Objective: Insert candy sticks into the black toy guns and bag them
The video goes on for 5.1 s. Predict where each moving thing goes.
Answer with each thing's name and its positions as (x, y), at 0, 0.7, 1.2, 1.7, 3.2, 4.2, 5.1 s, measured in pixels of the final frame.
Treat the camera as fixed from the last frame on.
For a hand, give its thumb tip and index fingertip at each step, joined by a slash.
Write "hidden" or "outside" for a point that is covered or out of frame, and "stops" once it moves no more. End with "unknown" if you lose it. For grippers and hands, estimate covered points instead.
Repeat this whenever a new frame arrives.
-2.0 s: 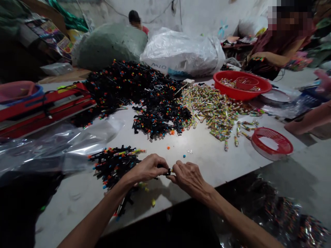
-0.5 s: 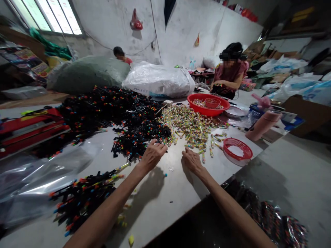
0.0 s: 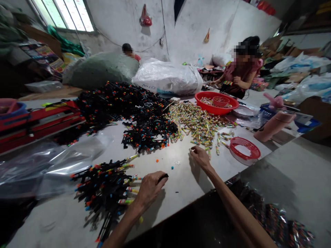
black toy gun: (161, 178) (164, 184) (156, 186) hidden hidden hidden hidden
candy stick: (193, 149) (173, 179) (166, 183) hidden hidden hidden hidden
black toy gun: hidden hidden hidden (149, 140) (149, 172) (141, 185) (141, 191)
candy stick: hidden hidden hidden (195, 139) (168, 174) (158, 180) (162, 187)
left hand: (167, 177)/(168, 180) (169, 184)/(170, 186) (158, 184)/(159, 187) (154, 142)/(158, 144) (164, 177)/(160, 173) (154, 185)/(152, 181) (156, 192)/(153, 188)
right hand: (192, 152)/(191, 151) (176, 178)/(171, 179) (168, 180)/(165, 181) (194, 143)/(191, 143) (171, 173)/(166, 172) (164, 179)/(159, 175) (163, 187)/(157, 190)

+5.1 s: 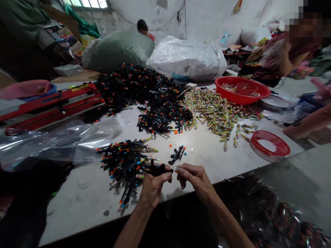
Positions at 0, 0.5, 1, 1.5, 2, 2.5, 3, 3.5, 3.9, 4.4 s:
candy stick: (177, 169) (177, 172) (175, 178) hidden hidden hidden hidden hidden hidden hidden
black toy gun: (177, 154) (177, 154) (177, 154) (177, 154) (182, 157) (182, 173) (178, 174) (178, 181) (170, 184) hidden
candy stick: hidden hidden hidden (225, 141) (208, 153) (194, 159) (191, 165) (188, 172) (182, 177) hidden
right hand: (179, 170)/(172, 171) (179, 171)/(173, 175) (176, 179)/(170, 181) (220, 145)/(220, 141) (209, 156)/(209, 155) (191, 161)/(194, 160) (190, 164)/(191, 161) (186, 171)/(188, 169) (177, 175)/(178, 173) (167, 132)/(167, 124)

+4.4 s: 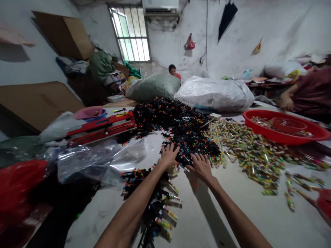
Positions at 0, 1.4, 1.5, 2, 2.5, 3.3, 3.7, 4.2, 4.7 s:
bunch of black toy guns: (184, 157) (213, 178) stops
black toy gun: hidden (204, 209) (202, 213) (200, 221) (208, 221) (207, 242) (205, 247) hidden hidden
candy stick: hidden (259, 186) (246, 193) (228, 223) (227, 223) (221, 247) outside hidden hidden
black toy gun: hidden hidden hidden hidden hidden hidden hidden (213, 182) (215, 192)
candy stick: hidden hidden hidden hidden hidden hidden hidden (290, 191) (239, 215)
left hand: (175, 163)/(180, 149) (200, 198)/(195, 196) (200, 198)/(195, 196) (196, 225)/(201, 211) (207, 225)/(212, 220) outside outside (209, 187)/(219, 188) (214, 189)/(214, 183)
right hand: (190, 165)/(191, 156) (254, 189)/(251, 184) (242, 194)/(240, 189) (224, 223)/(224, 222) (225, 222)/(220, 219) (222, 247)/outside outside (286, 197)/(282, 194) (241, 213)/(243, 216)

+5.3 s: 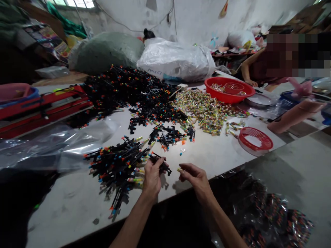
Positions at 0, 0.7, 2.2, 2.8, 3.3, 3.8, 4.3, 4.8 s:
candy stick: (182, 171) (174, 172) hidden hidden hidden hidden hidden hidden
black toy gun: hidden hidden (170, 157) (175, 167) (177, 178) (160, 163) (160, 163) hidden
candy stick: hidden hidden (201, 134) (183, 163) (184, 176) (174, 151) (174, 151) hidden
black toy gun: hidden hidden hidden hidden hidden (154, 130) (156, 131) (161, 154)
candy stick: hidden hidden hidden hidden hidden hidden (204, 124) (199, 133)
left hand: (167, 157)/(164, 157) (166, 156)/(159, 154) (174, 157)/(176, 161) (179, 167)/(183, 169) (179, 178)/(180, 184) (157, 136)/(156, 134) (160, 131)/(159, 129) (170, 155)/(166, 151)
right hand: (180, 170)/(179, 166) (177, 176)/(171, 171) (200, 140)/(197, 135) (185, 162)/(181, 162) (184, 176)/(182, 180) (184, 145)/(182, 143) (204, 124)/(205, 123) (198, 136)/(197, 138)

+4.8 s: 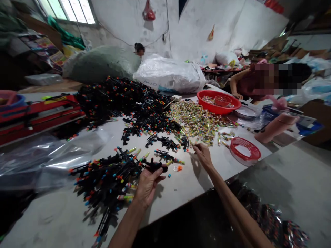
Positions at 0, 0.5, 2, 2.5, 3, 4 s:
candy stick: (193, 144) (174, 173) hidden hidden hidden hidden
black toy gun: hidden hidden (164, 140) (165, 137) (168, 170) (168, 175)
candy stick: hidden hidden (190, 141) (187, 146) (176, 164) (178, 174)
left hand: (164, 168)/(160, 163) (166, 174)/(160, 167) (170, 137)/(164, 138) (170, 138)/(169, 136) (172, 169)/(176, 171) (171, 176)/(170, 182)
right hand: (192, 147)/(191, 148) (177, 170)/(175, 175) (189, 143)/(189, 144) (189, 150)/(188, 147) (179, 163)/(176, 161) (180, 167)/(177, 169)

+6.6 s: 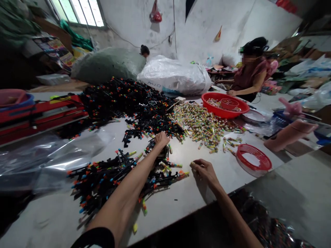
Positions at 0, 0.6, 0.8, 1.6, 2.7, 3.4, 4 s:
black toy gun: (164, 140) (178, 180) (175, 182) (166, 176) hidden hidden hidden
candy stick: (194, 166) (184, 172) (184, 177) (183, 177) hidden hidden hidden
black toy gun: hidden hidden hidden hidden (173, 180) (169, 181) (161, 201)
candy stick: hidden hidden hidden hidden (181, 178) (175, 185) (166, 200)
left hand: (170, 136)/(167, 134) (185, 179)/(187, 186) (182, 183)/(182, 193) (171, 172)/(170, 174) (179, 181)/(180, 183) (172, 189)/(166, 198) (164, 205)/(160, 208)
right hand: (192, 163)/(192, 164) (188, 170)/(185, 171) (187, 175)/(183, 175) (176, 155)/(175, 158) (182, 176)/(179, 174) (175, 186)/(173, 188) (166, 202)/(164, 205)

